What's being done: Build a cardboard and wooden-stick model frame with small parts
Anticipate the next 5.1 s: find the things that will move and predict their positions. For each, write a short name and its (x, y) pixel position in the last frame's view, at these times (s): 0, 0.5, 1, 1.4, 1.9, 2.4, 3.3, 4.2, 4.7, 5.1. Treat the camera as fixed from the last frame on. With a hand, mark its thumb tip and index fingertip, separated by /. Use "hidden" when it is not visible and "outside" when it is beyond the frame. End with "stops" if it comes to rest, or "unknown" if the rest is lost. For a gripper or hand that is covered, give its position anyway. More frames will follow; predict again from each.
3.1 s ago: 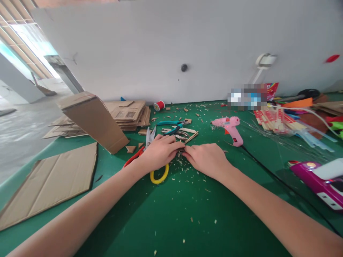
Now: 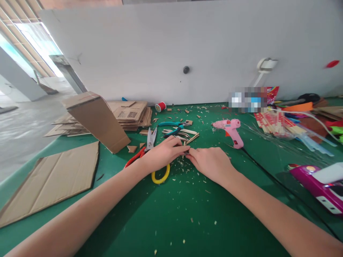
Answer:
cardboard pulley wheel on a wooden stick: (185, 153) (186, 153) (187, 153) (186, 153) (181, 143) (185, 142) stops
left hand: (185, 153)/(190, 150) (184, 153)/(190, 149) (184, 153)/(192, 150) (186, 153)/(192, 148) (177, 142)/(183, 138) (176, 137)/(182, 137) (178, 147)/(175, 146) (181, 144)/(181, 142) (181, 141)/(184, 137) (181, 141)/(181, 139)
right hand: (189, 155)/(193, 155) (190, 156)/(194, 156) (190, 157)/(194, 157) (190, 156)/(195, 156) (196, 150)/(201, 154) (190, 144)/(184, 141) (188, 145)/(190, 137) (189, 148)/(189, 139) (189, 146)/(190, 139) (191, 143)/(190, 140)

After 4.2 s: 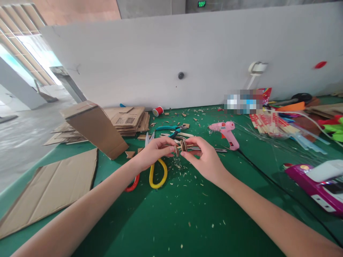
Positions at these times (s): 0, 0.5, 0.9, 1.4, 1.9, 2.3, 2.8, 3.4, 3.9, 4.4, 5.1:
left hand: (176, 148)/(176, 146) (176, 146)/(179, 142) (176, 146)/(176, 144) (177, 146)/(178, 146) (179, 150)/(175, 144) (179, 151)/(176, 145) (179, 151)/(177, 145) (179, 152)/(176, 145) (180, 152)/(178, 145) (180, 154)/(180, 143) (166, 145)/(171, 146)
right hand: (183, 152)/(184, 144) (184, 151)/(184, 143) (186, 147)/(185, 144) (188, 145)/(186, 146) (185, 148)/(185, 146) (188, 147)/(186, 147) (188, 146)/(186, 150) (188, 145)/(188, 153) (189, 143)/(190, 155) (189, 143)/(187, 140) (186, 151)/(184, 144)

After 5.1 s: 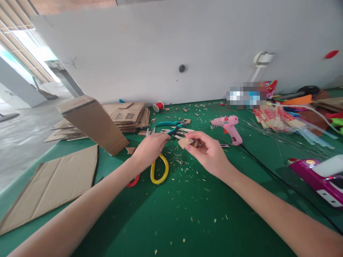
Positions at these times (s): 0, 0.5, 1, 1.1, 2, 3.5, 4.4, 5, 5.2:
cardboard pulley wheel on a wooden stick: (189, 143) (192, 145) (191, 151) (191, 152) (186, 151) (190, 137) (190, 136) (225, 72) (225, 56)
tall cardboard box frame: (95, 124) (95, 124) (95, 124) (95, 124) (95, 124) (95, 124) (97, 123) (181, 126) (182, 128)
thin red string: hidden hidden hidden hidden hidden hidden hidden (197, 151) (200, 143)
left hand: (167, 141)/(172, 142) (185, 146)/(187, 142) (181, 151)/(181, 154) (180, 152)/(180, 155) (182, 157)/(188, 147) (174, 140)/(173, 144) (87, 116)/(84, 90) (180, 121)/(173, 95) (187, 118)/(176, 98)
right hand: (188, 146)/(186, 139) (187, 148)/(185, 141) (186, 155)/(185, 150) (186, 155)/(185, 153) (184, 143)/(184, 145) (193, 137)/(196, 134) (195, 134)/(195, 132) (233, 70)/(239, 65) (235, 52)/(241, 49)

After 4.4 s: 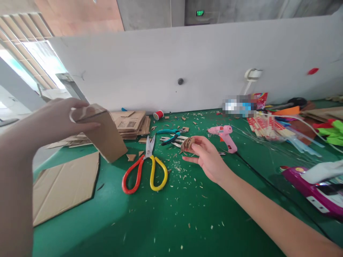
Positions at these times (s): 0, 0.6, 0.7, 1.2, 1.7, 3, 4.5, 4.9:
cardboard pulley wheel on a wooden stick: (187, 145) (214, 94) (213, 83) (193, 90) (193, 93) (186, 97) (173, 109) (180, 113)
tall cardboard box frame: (104, 133) (179, 136) (180, 138) (175, 139) (172, 139) (182, 140) (181, 144) (181, 144)
thin red string: hidden (192, 159) (195, 152) hidden hidden hidden hidden (207, 146)
left hand: (96, 126)/(95, 103) (178, 133)/(172, 111) (184, 130)/(174, 114) (189, 140)/(178, 120) (188, 135)/(171, 113) (177, 118)/(180, 82) (176, 120)/(175, 94) (183, 126)/(182, 99)
right hand: (192, 143)/(192, 141) (220, 93)/(225, 89) (220, 81)/(225, 78) (194, 90)/(197, 80) (194, 93)/(195, 79) (194, 101)/(188, 84) (198, 119)/(192, 123) (197, 105)/(196, 111)

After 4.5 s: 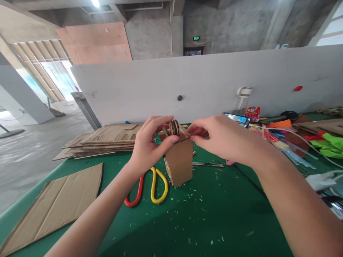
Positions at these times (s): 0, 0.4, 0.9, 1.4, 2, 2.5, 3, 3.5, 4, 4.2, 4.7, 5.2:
cardboard pulley wheel on a wooden stick: (173, 129) (178, 132) (181, 132) (179, 132) (181, 130) (176, 127) (172, 126) (176, 128) (176, 129) (177, 130) (174, 124) (177, 125)
thin red string: hidden (201, 159) (180, 120) (180, 121) (185, 122) (214, 179) (183, 154) (186, 153) (185, 153) (185, 153) (184, 156) (186, 152)
left hand: (176, 137)/(175, 118) (181, 142)/(180, 122) (184, 144)/(183, 123) (183, 143)/(180, 120) (185, 140)/(177, 115) (180, 134)/(177, 118) (177, 133)/(173, 119) (177, 134)/(177, 120) (178, 136)/(177, 120) (179, 136)/(179, 121) (178, 130)/(175, 117) (180, 130)/(178, 117)
right hand: (193, 137)/(189, 139) (192, 125)/(192, 130) (185, 116)/(179, 116) (187, 115)/(179, 116) (191, 117)/(180, 116) (193, 144)/(189, 142) (186, 170)/(186, 174) (188, 170)/(188, 176) (187, 174)/(188, 179) (188, 176)/(191, 182) (183, 190)/(186, 193) (188, 178)/(192, 181)

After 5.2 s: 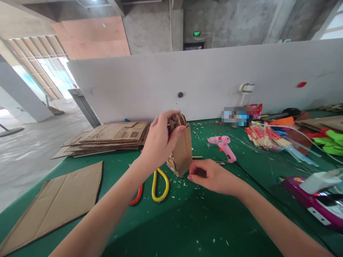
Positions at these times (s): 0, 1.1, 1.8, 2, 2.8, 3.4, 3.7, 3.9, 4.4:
thin red string: (187, 150) hidden hidden (185, 168) (184, 166) stops
left hand: (182, 127)/(179, 113) (177, 127)/(177, 112) (176, 126)/(175, 111) (176, 126)/(175, 111) (177, 130)/(179, 112) (177, 132)/(177, 113) (177, 132)/(174, 117) (172, 130)/(175, 118) (168, 128)/(171, 121)
right hand: (189, 177)/(194, 180) (182, 117)/(182, 125) (178, 140)/(188, 145) (178, 138)/(185, 147) (184, 145)/(190, 154) (183, 145)/(189, 153) (184, 143)/(188, 150) (184, 142)/(188, 149) (183, 145)/(195, 152)

